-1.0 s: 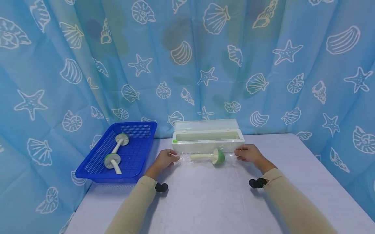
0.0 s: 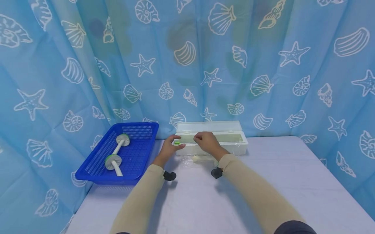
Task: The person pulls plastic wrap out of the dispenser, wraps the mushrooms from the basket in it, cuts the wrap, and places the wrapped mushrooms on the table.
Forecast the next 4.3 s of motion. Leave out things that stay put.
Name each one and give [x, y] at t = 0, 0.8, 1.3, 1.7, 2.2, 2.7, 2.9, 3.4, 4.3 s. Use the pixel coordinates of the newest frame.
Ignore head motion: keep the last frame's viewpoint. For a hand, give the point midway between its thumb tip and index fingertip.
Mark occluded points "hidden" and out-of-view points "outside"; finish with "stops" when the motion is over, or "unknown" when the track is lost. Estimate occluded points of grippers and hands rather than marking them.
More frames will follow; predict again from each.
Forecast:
small green cutter slider: [177, 144] [176, 143] hidden hidden hidden hidden hidden [244, 142] hidden
right hand: [197, 138] [181, 142] [182, 142] [183, 142] [184, 140] [202, 141] [210, 140] [244, 139] [235, 144]

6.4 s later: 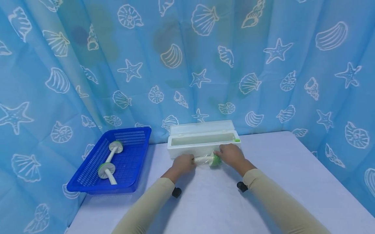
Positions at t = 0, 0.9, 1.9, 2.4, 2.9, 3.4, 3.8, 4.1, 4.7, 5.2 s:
left hand: [197, 163] [194, 162] [205, 167] [209, 164] [205, 164] [198, 164] [204, 163] [206, 166] [206, 171] [207, 171]
right hand: [220, 153] [225, 145] [213, 144] [215, 146] [212, 146] [210, 143] [212, 144] [215, 141] [209, 147] [207, 149]

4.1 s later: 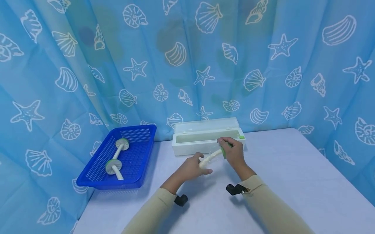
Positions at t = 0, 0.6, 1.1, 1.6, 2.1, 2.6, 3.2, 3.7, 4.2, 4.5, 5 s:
green-capped mushroom in plastic wrap: [214, 155] [212, 158] [211, 159] [208, 159] [214, 157] [217, 155] [221, 151] [252, 150] [293, 151] [309, 152] [311, 153]
left hand: [210, 163] [210, 168] [212, 168] [208, 166] [209, 165] [208, 169] [219, 170] [201, 171] [188, 171] [186, 171] [186, 173]
right hand: [219, 139] [214, 144] [211, 146] [211, 143] [218, 140] [228, 135] [221, 154] [251, 152] [294, 154] [312, 156] [317, 160]

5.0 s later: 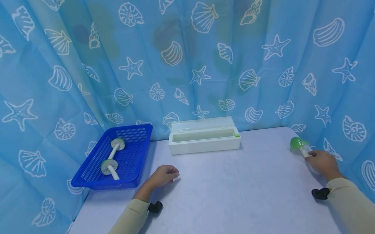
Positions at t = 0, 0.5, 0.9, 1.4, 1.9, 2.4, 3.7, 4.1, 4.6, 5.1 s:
small green cutter slider: [237, 136] [237, 136] [237, 136] [237, 136] [237, 136] [234, 136] [169, 143] stops
left hand: [182, 171] [183, 172] [181, 170] [177, 146] [175, 138] [176, 141] [175, 141] [174, 142] [176, 139] [180, 138]
right hand: [309, 157] [308, 156] [305, 144] [268, 137] [242, 134] [234, 136] [171, 148] [173, 150] [213, 146] [229, 133]

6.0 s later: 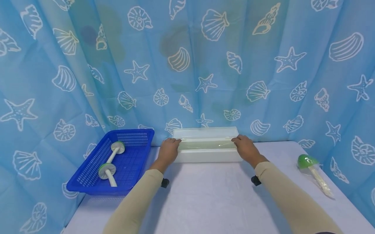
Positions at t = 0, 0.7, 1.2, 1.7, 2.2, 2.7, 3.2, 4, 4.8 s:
clear plastic wrap sheet: [207, 143] [207, 142] [207, 139] [207, 138] [206, 135] [206, 132] [206, 129] [206, 124] [206, 120]
left hand: [182, 142] [181, 141] [178, 136] [177, 133] [176, 127] [175, 122] [174, 116] [173, 107] [170, 99]
right hand: [235, 141] [235, 142] [241, 135] [241, 133] [241, 125] [240, 117] [242, 112] [243, 101] [245, 91]

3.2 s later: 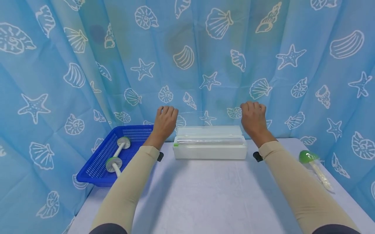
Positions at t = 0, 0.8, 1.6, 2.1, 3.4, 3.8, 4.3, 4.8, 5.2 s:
clear plastic wrap sheet: [209, 125] [209, 120] [210, 116] [210, 115] [212, 126] [217, 144] [218, 178] [216, 187] [214, 187]
left hand: [178, 113] [178, 104] [175, 95] [173, 92] [170, 111] [176, 144] [182, 202] [182, 224] [185, 228]
right hand: [245, 108] [246, 98] [248, 88] [249, 84] [259, 102] [270, 131] [272, 203] [258, 233] [256, 233]

